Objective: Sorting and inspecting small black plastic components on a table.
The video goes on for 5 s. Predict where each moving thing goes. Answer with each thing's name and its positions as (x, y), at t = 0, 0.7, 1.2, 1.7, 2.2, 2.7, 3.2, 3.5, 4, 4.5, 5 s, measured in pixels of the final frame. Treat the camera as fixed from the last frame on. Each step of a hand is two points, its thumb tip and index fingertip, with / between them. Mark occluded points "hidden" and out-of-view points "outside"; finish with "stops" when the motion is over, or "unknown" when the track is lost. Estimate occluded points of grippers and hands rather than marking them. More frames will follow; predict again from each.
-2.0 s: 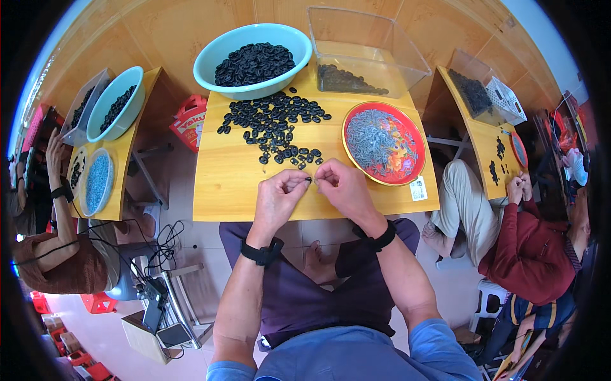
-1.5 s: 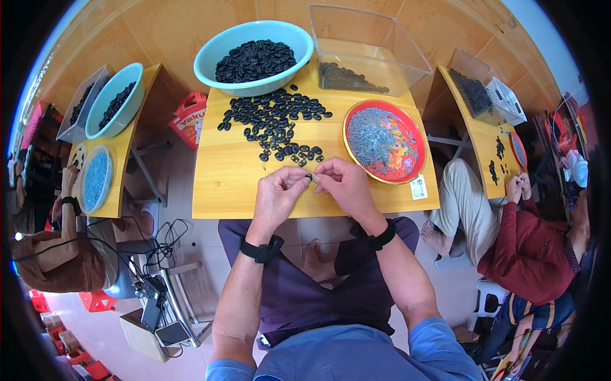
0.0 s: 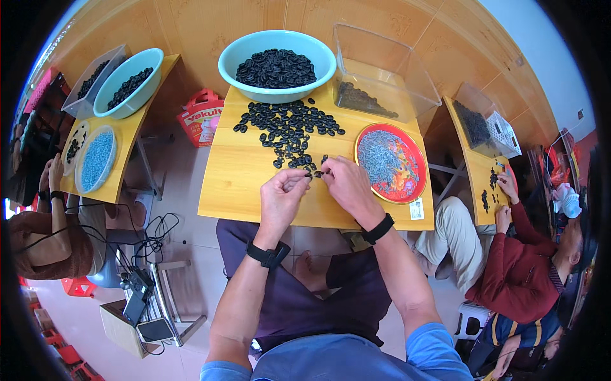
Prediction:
black oval plastic shell: (318, 174) (322, 175) (320, 177) (316, 178) (314, 179) (313, 179) (313, 180) (321, 190) (317, 192) (315, 200) hidden
left hand: (307, 179)/(306, 173) (307, 179)/(307, 176) (307, 182)/(307, 176) (308, 182)/(309, 176) (306, 182)/(307, 177) (307, 180)/(307, 177) (312, 186)/(312, 177) (323, 200)/(321, 184) (320, 199)/(315, 189) (320, 203)/(315, 197) (303, 177)/(304, 170)
right hand: (328, 174)/(326, 169) (325, 180)/(324, 174) (324, 178)/(322, 173) (323, 180)/(319, 175) (322, 181)/(318, 176) (321, 180)/(317, 176) (320, 179)/(316, 174) (326, 186)/(326, 178) (322, 188)/(322, 182) (319, 193)/(323, 190) (343, 129)/(339, 124)

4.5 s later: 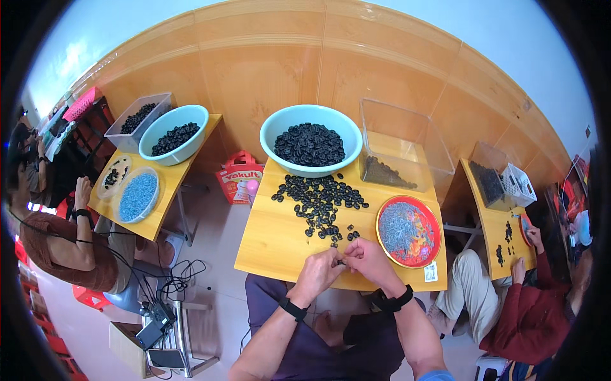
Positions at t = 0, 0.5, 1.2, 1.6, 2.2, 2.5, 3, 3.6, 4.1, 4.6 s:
small black plastic plunger: hidden hidden (353, 242) (341, 248) (336, 248) (338, 249) (335, 245) (340, 248) stops
small metal spring: hidden hidden hidden hidden hidden hidden (415, 241) (345, 248) stops
left hand: (344, 265)/(339, 259) (331, 242)/(332, 235) (334, 245)/(334, 240) (339, 250)/(337, 243) (336, 250)/(335, 246) (335, 250)/(335, 246) (333, 247)/(333, 242) (337, 250)/(339, 245) stops
right hand: (344, 256)/(347, 254) (367, 202)/(363, 198) (359, 242)/(359, 240) (345, 247)/(346, 246) (417, 243)/(415, 244) (418, 252)/(416, 252) (419, 242)/(419, 242) (349, 248)/(350, 243) (348, 249)/(349, 245) (348, 251)/(348, 248)

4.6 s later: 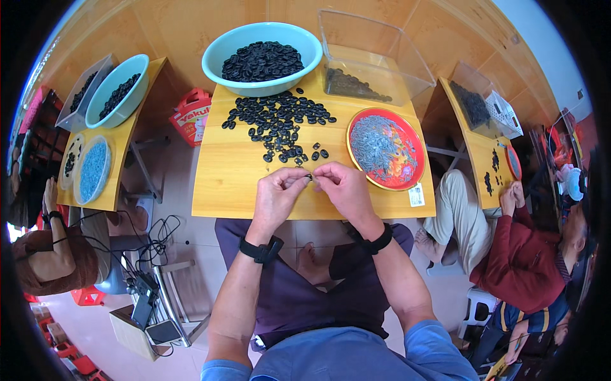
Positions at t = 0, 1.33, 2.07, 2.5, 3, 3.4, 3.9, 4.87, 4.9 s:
black oval plastic shell: (324, 153) (324, 175) (323, 176) (313, 177) (313, 175) (311, 175) (316, 188) (312, 192) (312, 192)
left hand: (306, 179)/(307, 174) (302, 174)/(301, 167) (307, 180)/(308, 174) (306, 180)/(306, 174) (306, 178)/(306, 174) (307, 177)/(307, 173) (319, 196)/(316, 182) (317, 197)/(311, 189) (318, 198)/(312, 190)
right hand: (318, 178)/(317, 174) (328, 177)/(327, 171) (327, 177)/(323, 169) (320, 180)/(315, 170) (319, 177)/(317, 172) (316, 175)/(314, 171) (320, 181)/(320, 176) (318, 192)/(322, 185) (318, 191)/(321, 184)

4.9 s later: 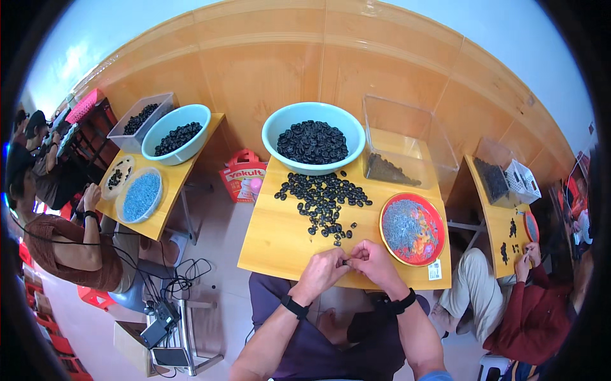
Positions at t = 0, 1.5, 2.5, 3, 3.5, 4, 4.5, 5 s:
small black plastic plunger: (353, 225) (350, 249) stops
left hand: (349, 267)/(345, 260) (344, 252)/(346, 242) (340, 254)/(340, 249) (341, 255)/(339, 251) (342, 254)/(342, 249) stops
right hand: (350, 261)/(354, 256) (358, 248)/(358, 248) (351, 255)/(348, 252) (413, 239)/(412, 238) (431, 248)/(430, 245) (428, 250)/(427, 247) (430, 245)/(429, 244) (426, 245)/(426, 246)

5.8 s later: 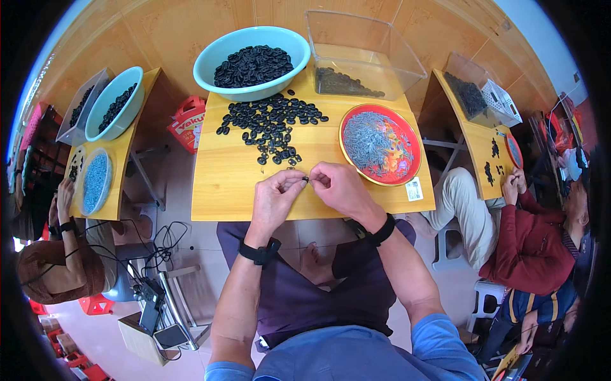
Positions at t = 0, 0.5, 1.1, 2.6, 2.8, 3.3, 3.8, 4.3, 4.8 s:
small black plastic plunger: (305, 178) (304, 179) (303, 177) (289, 166) (290, 166) (294, 168) stops
small metal spring: (309, 179) (308, 180) (307, 178) hidden hidden (298, 170) (297, 169) hidden hidden
left hand: (303, 182)/(302, 176) (302, 183)/(302, 178) (302, 182)/(302, 176) (287, 169)/(286, 162) (289, 171)/(288, 162) (292, 171)/(292, 165) stops
right hand: (314, 181)/(315, 177) (314, 180)/(314, 177) (312, 178)/(311, 176) (308, 176)/(309, 171) (311, 170)/(309, 164) (313, 161)/(310, 160) (310, 167)/(307, 160) (308, 168)/(303, 163) (307, 169)/(302, 165)

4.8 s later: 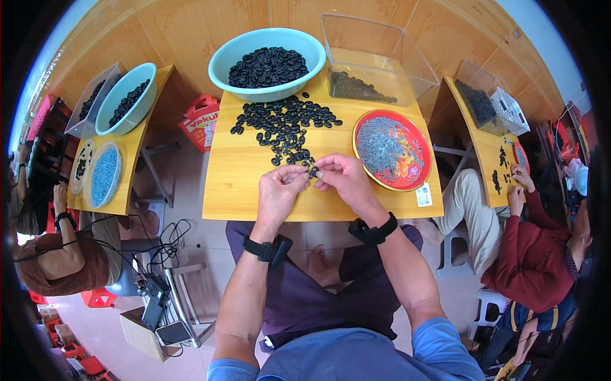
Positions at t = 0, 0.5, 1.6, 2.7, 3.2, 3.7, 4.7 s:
black oval plastic shell: (314, 171) (313, 172) (316, 184) hidden hidden hidden hidden
small black plastic plunger: hidden hidden hidden hidden (309, 161) (304, 169) (302, 175)
left hand: (306, 174)/(306, 170) (307, 174)/(306, 171) (321, 192)/(315, 180) (290, 166)/(290, 160) (291, 169)/(291, 165) (303, 175)/(301, 166) (304, 179)/(303, 173)
right hand: (320, 171)/(315, 167) (319, 172)/(314, 168) (323, 181)/(318, 171) (331, 106)/(324, 104) (320, 159)/(316, 156) (307, 168)/(306, 166) (370, 161)/(369, 156)

